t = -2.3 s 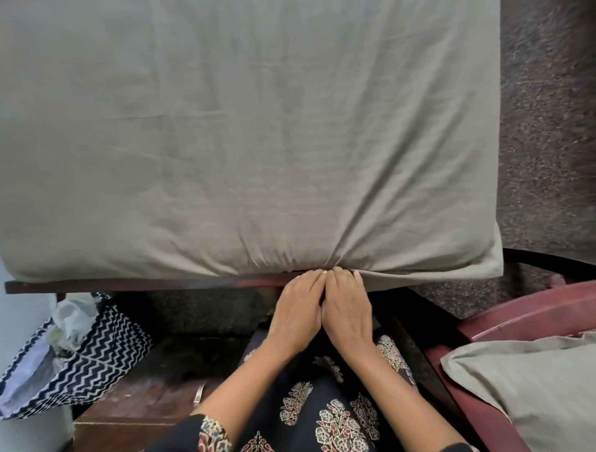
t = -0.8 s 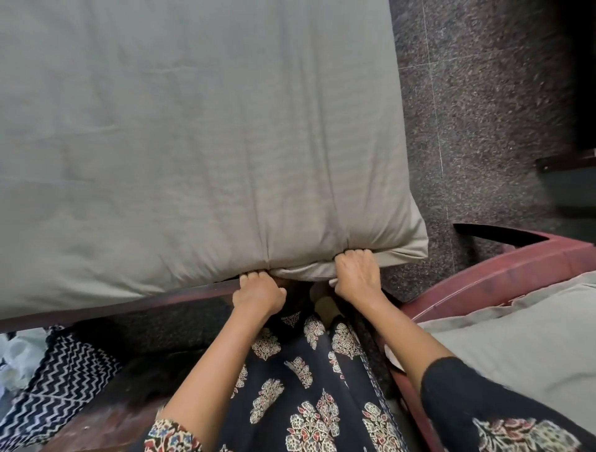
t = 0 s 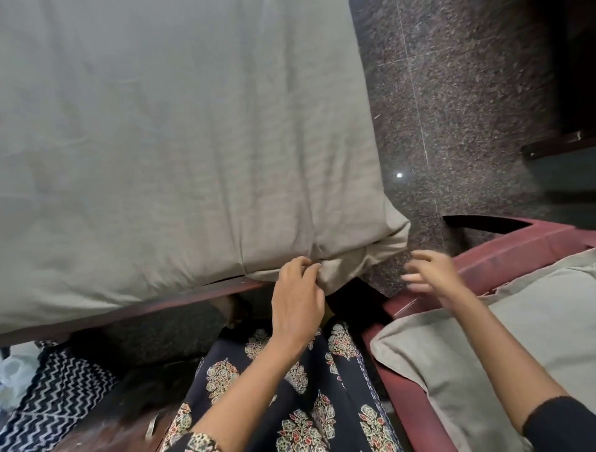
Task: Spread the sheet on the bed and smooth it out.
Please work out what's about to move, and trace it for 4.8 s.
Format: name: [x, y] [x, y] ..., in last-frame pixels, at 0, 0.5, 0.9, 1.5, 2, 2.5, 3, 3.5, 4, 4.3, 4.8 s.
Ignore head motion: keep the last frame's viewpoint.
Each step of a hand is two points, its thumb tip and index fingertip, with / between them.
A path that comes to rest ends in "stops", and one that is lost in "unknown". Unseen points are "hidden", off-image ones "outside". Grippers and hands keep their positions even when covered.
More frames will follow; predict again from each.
grey-green bed sheet: [186, 154] [216, 146] [214, 147] [197, 147] [170, 149] [169, 150] [172, 141] [177, 136] [163, 137] [154, 136] [141, 139]
left hand: [312, 292]/[317, 271] [313, 295]/[321, 279] [325, 293]/[334, 271] [334, 290]/[339, 263] [324, 290]/[336, 264] [289, 305]/[283, 278] [283, 286]/[288, 254] [331, 282]/[344, 268] [278, 310]/[276, 276] [288, 295]/[283, 276] [266, 300]/[277, 274]
right hand: [410, 268]/[405, 260] [407, 247]/[408, 246] [403, 222]/[398, 223] [411, 218]/[403, 223] [342, 266]/[335, 269] [317, 288]/[314, 264] [362, 235]/[353, 229] [393, 221]/[390, 229] [339, 281]/[335, 288] [288, 285]/[282, 276] [307, 286]/[292, 270]

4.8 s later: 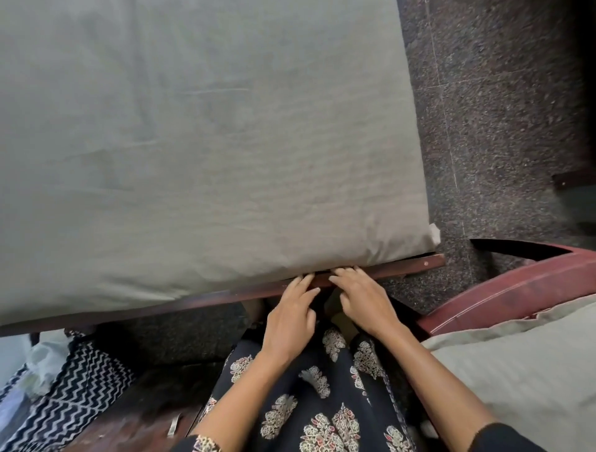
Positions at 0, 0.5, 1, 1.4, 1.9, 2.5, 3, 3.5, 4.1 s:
grey-green bed sheet: [210, 144] [179, 159] [168, 162] [162, 156] [167, 159] [171, 158] [208, 126] [235, 106] [210, 110]
left hand: [308, 305]/[319, 281] [156, 335]/[152, 311] [150, 343]/[138, 315] [132, 324]/[138, 309] [120, 330]/[125, 311] [119, 332]/[130, 316] [329, 245]/[328, 214] [395, 192]/[402, 165] [321, 155]/[310, 125]
right hand: [347, 295]/[332, 277] [257, 320]/[254, 308] [145, 340]/[150, 319] [128, 324]/[142, 314] [142, 319]/[137, 305] [286, 311]/[288, 294] [335, 243]/[343, 215] [393, 198]/[410, 179] [339, 183]/[347, 147]

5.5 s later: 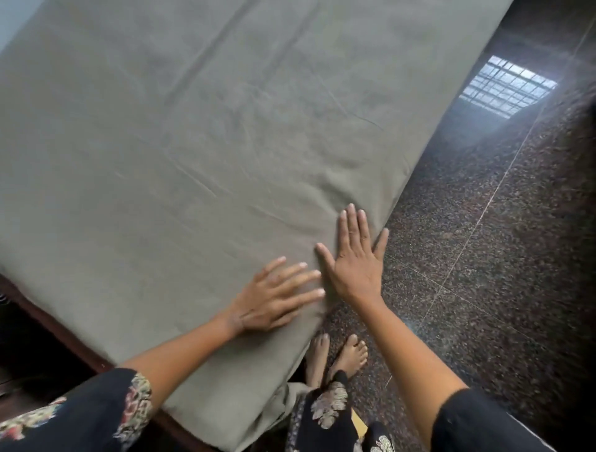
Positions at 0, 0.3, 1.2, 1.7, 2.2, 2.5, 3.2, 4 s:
grey-green bed sheet: [214, 172] [226, 150] [259, 91] [284, 73] [326, 29] [346, 3] outside outside
left hand: [303, 300]/[321, 282] [308, 214]/[310, 187] [356, 126]/[354, 98] [418, 111]/[424, 87] [466, 54]/[471, 36] [480, 33]/[481, 18] outside outside
right hand: [320, 242]/[347, 210] [332, 228]/[366, 206] [404, 135]/[415, 131] [447, 123]/[443, 123] [468, 70]/[468, 69] [483, 56]/[483, 54] outside outside

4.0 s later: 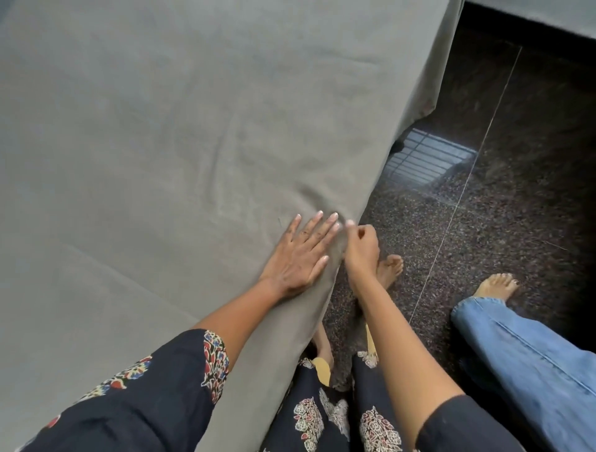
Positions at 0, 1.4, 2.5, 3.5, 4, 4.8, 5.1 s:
grey-green bed sheet: [186, 182] [267, 36] outside outside outside outside outside
left hand: [324, 255]/[332, 222] [403, 89]/[404, 69] [410, 31]/[408, 6] outside outside outside outside
right hand: [352, 223]/[348, 234] [412, 82]/[408, 98] [456, 12]/[457, 25] outside outside outside outside

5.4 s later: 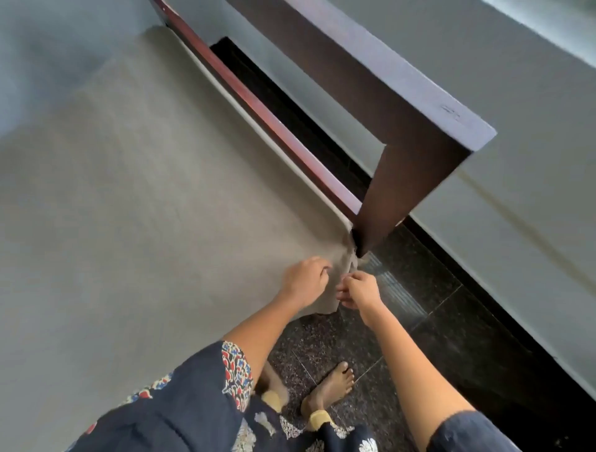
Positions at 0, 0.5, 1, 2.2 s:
grey-green bed sheet: [149, 224] [98, 244] [81, 225] [94, 128]
left hand: [324, 268]/[331, 263] [327, 293]/[331, 290] [388, 240]/[389, 256] [378, 90]/[371, 100]
right hand: [348, 280]/[340, 280] [333, 294]/[324, 292] [402, 252]/[391, 255] [366, 86]/[357, 99]

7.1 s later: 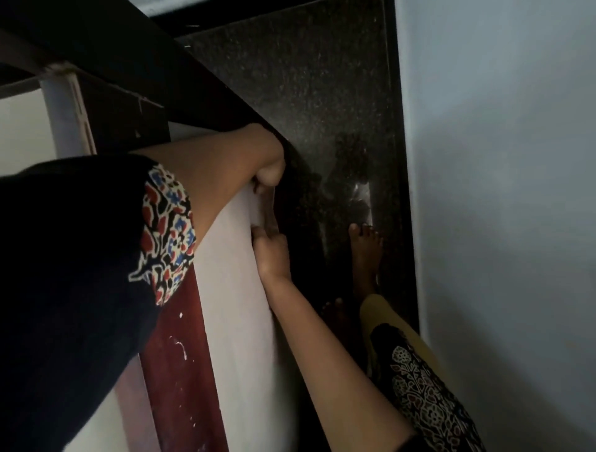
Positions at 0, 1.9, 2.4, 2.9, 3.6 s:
grey-green bed sheet: [237, 289] hidden [214, 189] [212, 194] [232, 268]
left hand: [274, 187]/[260, 160] [260, 209]/[280, 186] [279, 241]/[295, 230] [259, 242]/[285, 217] [284, 270]/[258, 252]

